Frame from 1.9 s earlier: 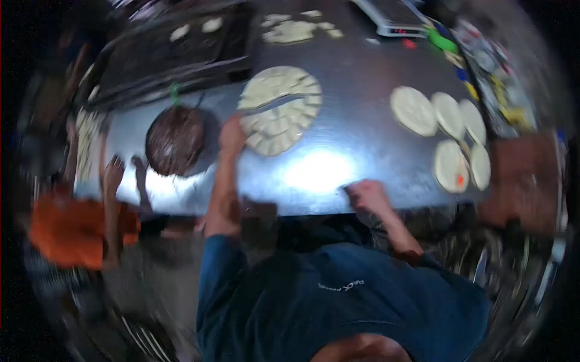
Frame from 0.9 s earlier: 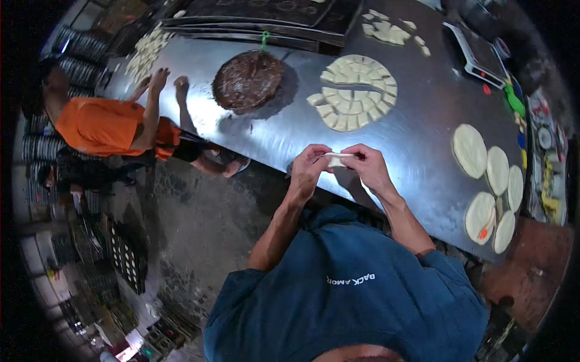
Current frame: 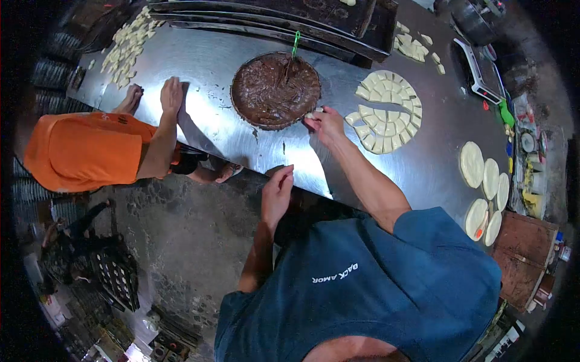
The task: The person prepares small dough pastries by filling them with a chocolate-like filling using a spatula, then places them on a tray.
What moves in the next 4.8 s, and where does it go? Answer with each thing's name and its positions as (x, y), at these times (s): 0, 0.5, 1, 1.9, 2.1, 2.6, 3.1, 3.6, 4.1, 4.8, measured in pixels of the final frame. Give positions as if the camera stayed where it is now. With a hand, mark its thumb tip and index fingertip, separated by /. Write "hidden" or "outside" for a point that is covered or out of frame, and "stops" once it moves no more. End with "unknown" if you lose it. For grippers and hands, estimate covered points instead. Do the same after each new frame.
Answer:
small dough piece: (314, 113) (326, 90) (309, 86) (310, 148) (321, 153) (326, 112) (318, 136) (310, 161) (339, 178) (320, 148)
left hand: (291, 176)/(291, 167) (260, 174)/(261, 168) (259, 169)/(259, 163) (298, 164)/(303, 158) (312, 164)/(319, 154) (293, 190)/(292, 180) (259, 182)/(263, 177) (298, 173)/(302, 165) (327, 188)/(328, 182) (310, 147)/(316, 138)
right hand: (313, 114)/(321, 108) (324, 95)/(329, 86) (320, 89)/(307, 79) (316, 148)/(302, 134) (330, 153)/(315, 140) (330, 115)/(322, 109) (302, 116)/(294, 113) (314, 159)/(305, 154) (353, 173)/(343, 167) (328, 149)/(328, 142)

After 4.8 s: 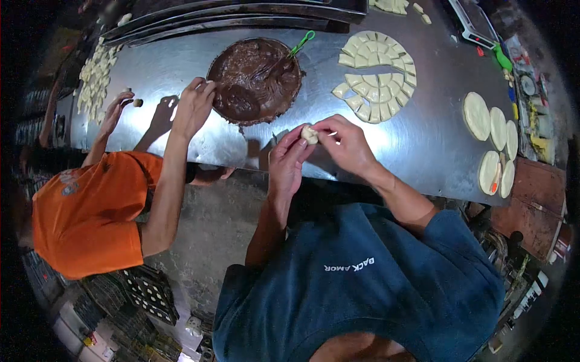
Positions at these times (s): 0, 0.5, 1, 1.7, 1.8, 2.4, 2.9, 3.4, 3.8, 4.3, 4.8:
small dough piece: (310, 135) (359, 148) (409, 150) (381, 139) (376, 138) (345, 127) (342, 122) stops
small dough piece: (341, 91) (341, 91) (344, 90) (311, 154) (315, 153) (289, 180) (374, 149) (340, 129) (275, 99) (296, 125) (342, 149)
left hand: (299, 138)/(304, 126) (363, 147)/(364, 135) (344, 93)/(340, 83) (311, 152)/(309, 145) (312, 154)/(310, 146) (283, 175)/(284, 169) (373, 149)/(371, 140) (347, 156)/(339, 140) (276, 172)/(273, 162) (290, 155)/(292, 145) (335, 161)/(334, 155)
right hand: (318, 136)/(317, 128) (376, 153)/(375, 147) (416, 170)/(413, 166) (419, 130)/(417, 128) (403, 138)/(402, 135) (348, 141)/(349, 122) (382, 147)/(378, 142) (342, 128)/(338, 110) (280, 95)/(264, 95) (300, 120)/(286, 109) (354, 159)/(344, 139)

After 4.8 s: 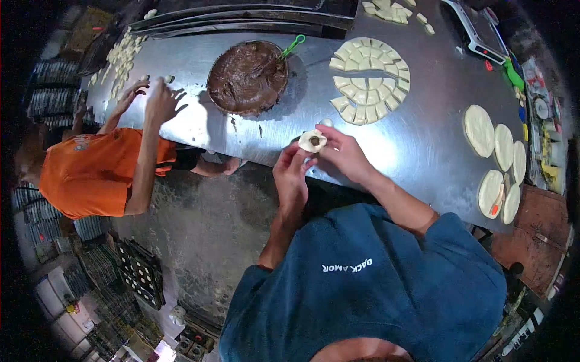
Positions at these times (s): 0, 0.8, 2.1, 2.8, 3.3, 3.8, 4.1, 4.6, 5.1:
small dough piece: (313, 141) (371, 145) (393, 166) (327, 124) stops
small dough piece: (340, 103) (340, 103) (266, 153) (329, 139) (326, 130) (260, 97) (262, 94) (303, 145) (301, 149)
left hand: (301, 150)/(302, 144) (358, 145)/(356, 140) (261, 153)/(262, 145) (324, 141)/(324, 132) (330, 146)/(322, 129) (252, 156)/(251, 147) (249, 148)/(249, 140) (290, 152)/(294, 148) (290, 145)/(290, 141)
right hand: (321, 150)/(314, 132) (379, 148)/(381, 144) (390, 165)/(393, 154) (328, 145)/(327, 132) (334, 125)/(334, 114) (259, 95)/(246, 94) (263, 107)/(248, 101) (311, 147)/(296, 136) (307, 151)/(303, 140)

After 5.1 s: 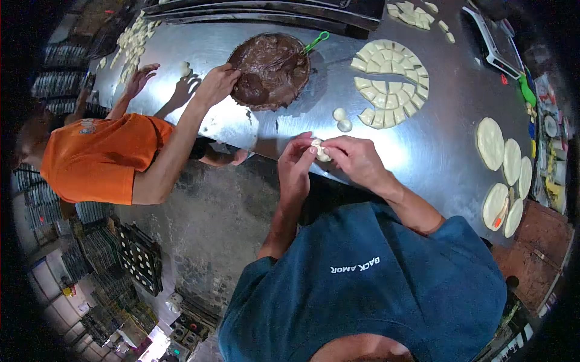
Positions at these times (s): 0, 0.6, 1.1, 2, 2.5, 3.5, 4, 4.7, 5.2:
small dough piece: (321, 149) (404, 150) (395, 143) (377, 131) (359, 124) stops
small dough piece: (367, 117) (367, 117) (344, 130) (298, 158) (363, 149) (303, 94) (288, 72) (297, 124) (313, 157)
left hand: (311, 146)/(311, 141) (387, 144)/(385, 132) (373, 127)/(373, 121) (294, 150)/(290, 143) (358, 145)/(359, 138) (265, 151)/(266, 144) (253, 142)/(255, 135) (268, 155)/(268, 148) (305, 163)/(306, 153)
right hand: (329, 153)/(325, 142) (406, 156)/(410, 154) (410, 169)/(410, 169) (380, 135)/(384, 122) (370, 150)/(370, 145) (301, 93)/(311, 84) (295, 76)/(286, 66) (297, 124)/(283, 117) (320, 143)/(307, 143)

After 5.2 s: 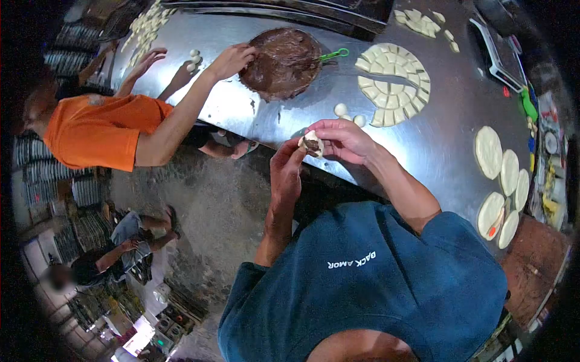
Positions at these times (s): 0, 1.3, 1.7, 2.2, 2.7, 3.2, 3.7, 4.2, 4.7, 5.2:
small dough piece: (312, 144) (343, 142) (338, 137) (296, 106) (328, 117) (404, 162) (403, 164) (402, 166) (360, 119) (362, 123)
small dough piece: (378, 118) (378, 118) (378, 118) (378, 118) (378, 118) (378, 118) (383, 138) (326, 144) stops
left hand: (303, 149)/(305, 141) (341, 138)/(347, 120) (331, 140)/(335, 128) (290, 110)/(296, 98) (330, 122)/(336, 109) (371, 127)/(370, 120) (381, 139)/(380, 136) (329, 113)/(328, 100) (342, 113)/(345, 92) (352, 115)/(352, 94)
right hand: (319, 130)/(307, 130) (352, 145)/(352, 136) (350, 145)/(348, 136) (304, 108)/(299, 98) (338, 125)/(338, 121) (406, 179)/(405, 175) (395, 158)/(395, 156) (401, 168)/(402, 158) (360, 118)/(356, 97) (364, 111)/(362, 97)

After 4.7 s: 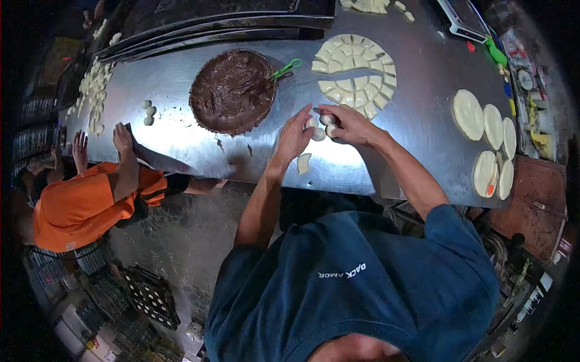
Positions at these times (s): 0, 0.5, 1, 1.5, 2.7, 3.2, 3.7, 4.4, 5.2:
small dough piece: (311, 124) (317, 126) (332, 130) hidden outside (265, 3) stops
small dough piece: (318, 134) (321, 137) (331, 138) hidden hidden (263, 9) (263, 9) hidden hidden
small dough piece: (326, 119) (331, 120) (338, 130) hidden hidden (276, 3) stops
small dough piece: (332, 130) (334, 133) (341, 140) (330, 136) hidden (275, 9) (275, 9) hidden hidden
small dough piece: (304, 163) (304, 163) (304, 163) (304, 163) (304, 163) (304, 163) (318, 161) (342, 159) (264, 109)
left hand: (311, 128)/(309, 105) (322, 127)/(316, 105) (333, 146)/(328, 109) (255, 178)/(246, 164) (220, 186)/(215, 175) (250, 166)/(245, 152) (307, 169)/(309, 166) (344, 166)/(341, 155) (259, 158)/(253, 145)
right hand: (332, 130)/(322, 107) (333, 120)/(328, 105) (343, 147)/(338, 113) (319, 147)/(317, 115) (259, 6)/outside outside (370, 156)/(369, 147) (352, 165)/(349, 156) (259, 117)/(252, 96)

